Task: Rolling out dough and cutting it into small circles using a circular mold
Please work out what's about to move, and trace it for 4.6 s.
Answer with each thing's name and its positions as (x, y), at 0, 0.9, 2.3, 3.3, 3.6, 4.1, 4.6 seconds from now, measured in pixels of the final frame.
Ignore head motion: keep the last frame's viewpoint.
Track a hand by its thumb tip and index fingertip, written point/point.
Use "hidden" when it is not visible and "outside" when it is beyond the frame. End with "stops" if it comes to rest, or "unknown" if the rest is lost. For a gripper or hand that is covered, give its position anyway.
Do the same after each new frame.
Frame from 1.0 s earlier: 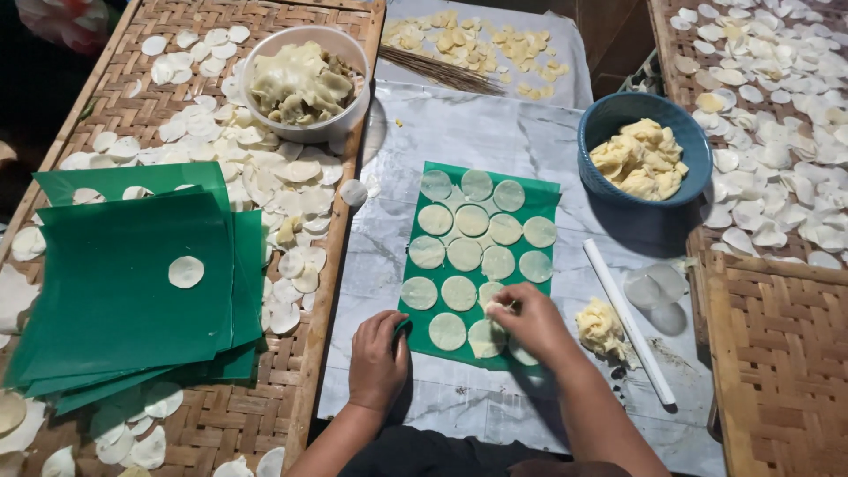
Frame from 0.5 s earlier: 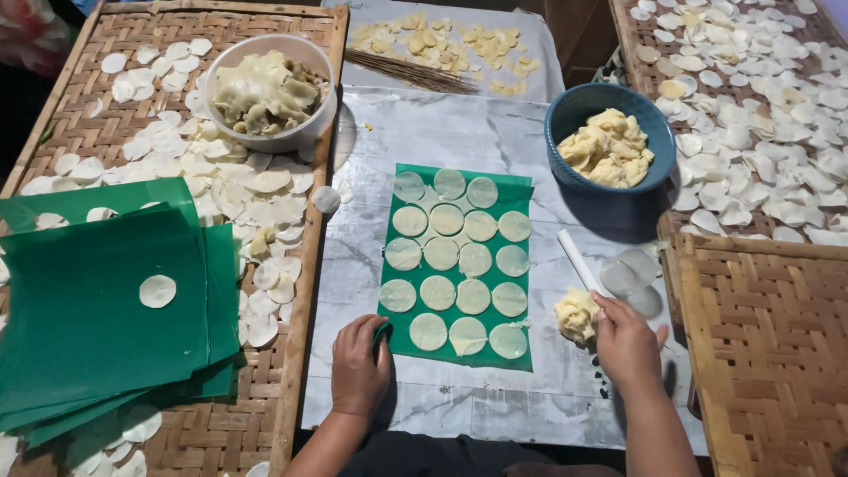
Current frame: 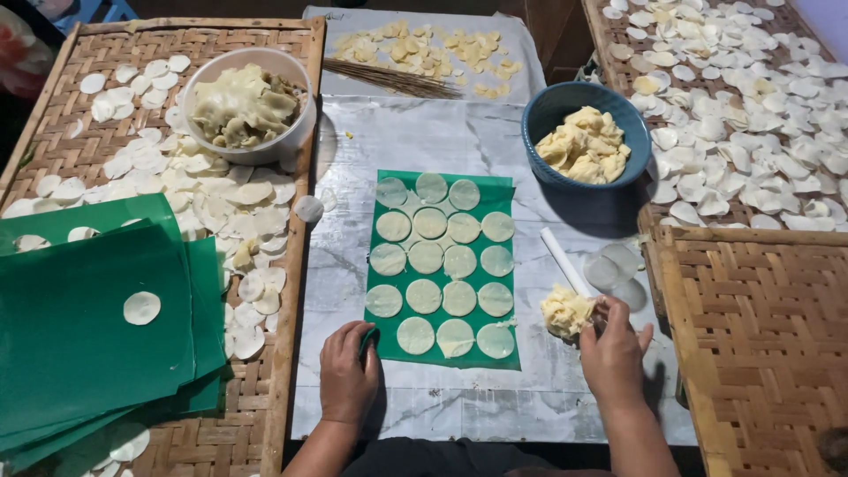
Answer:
web of excess dough trimmings: (415, 207) (415, 207) (419, 223) (450, 241) (461, 214) (459, 196) (414, 214)
right hand: (588, 333)/(601, 301) (598, 325)/(600, 315) (418, 245)/(426, 240) (457, 241)/(459, 238) (465, 215)/(468, 211) (466, 198)/(463, 198) (419, 216)/(424, 214)

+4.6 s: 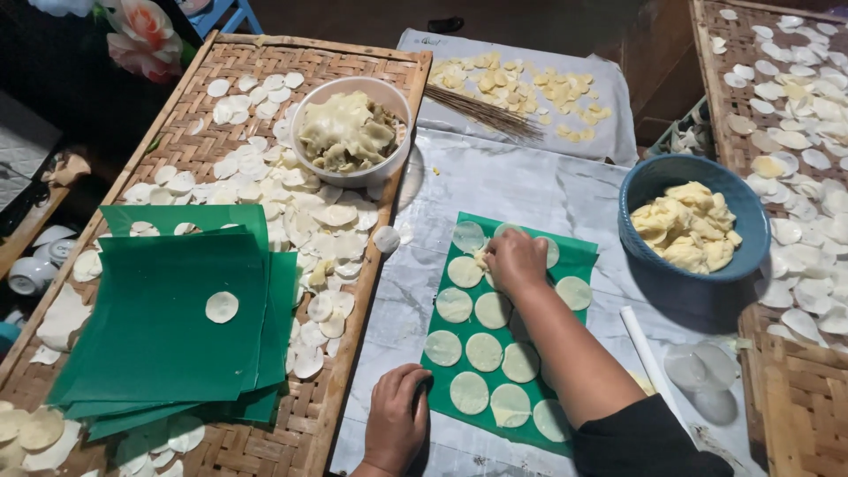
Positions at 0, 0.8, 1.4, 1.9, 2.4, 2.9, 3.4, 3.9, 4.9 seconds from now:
web of excess dough trimmings: (482, 254) (598, 253) hidden hidden hidden hidden hidden hidden hidden
left hand: (426, 396)/(427, 375) (424, 394)/(427, 374) (429, 390)/(433, 369) (429, 392)/(432, 373) (430, 395)/(433, 375) (430, 395)/(433, 373) (429, 394)/(432, 373) (431, 396)/(434, 374) (314, 318)/(367, 279)
right hand: (487, 256)/(491, 255) (623, 278)/(606, 243) (681, 441)/(664, 391) (673, 436)/(690, 447) (599, 429)/(582, 394) (649, 448)/(671, 411) (699, 455)/(692, 432) (604, 422)/(603, 415) (489, 433)/(488, 417)

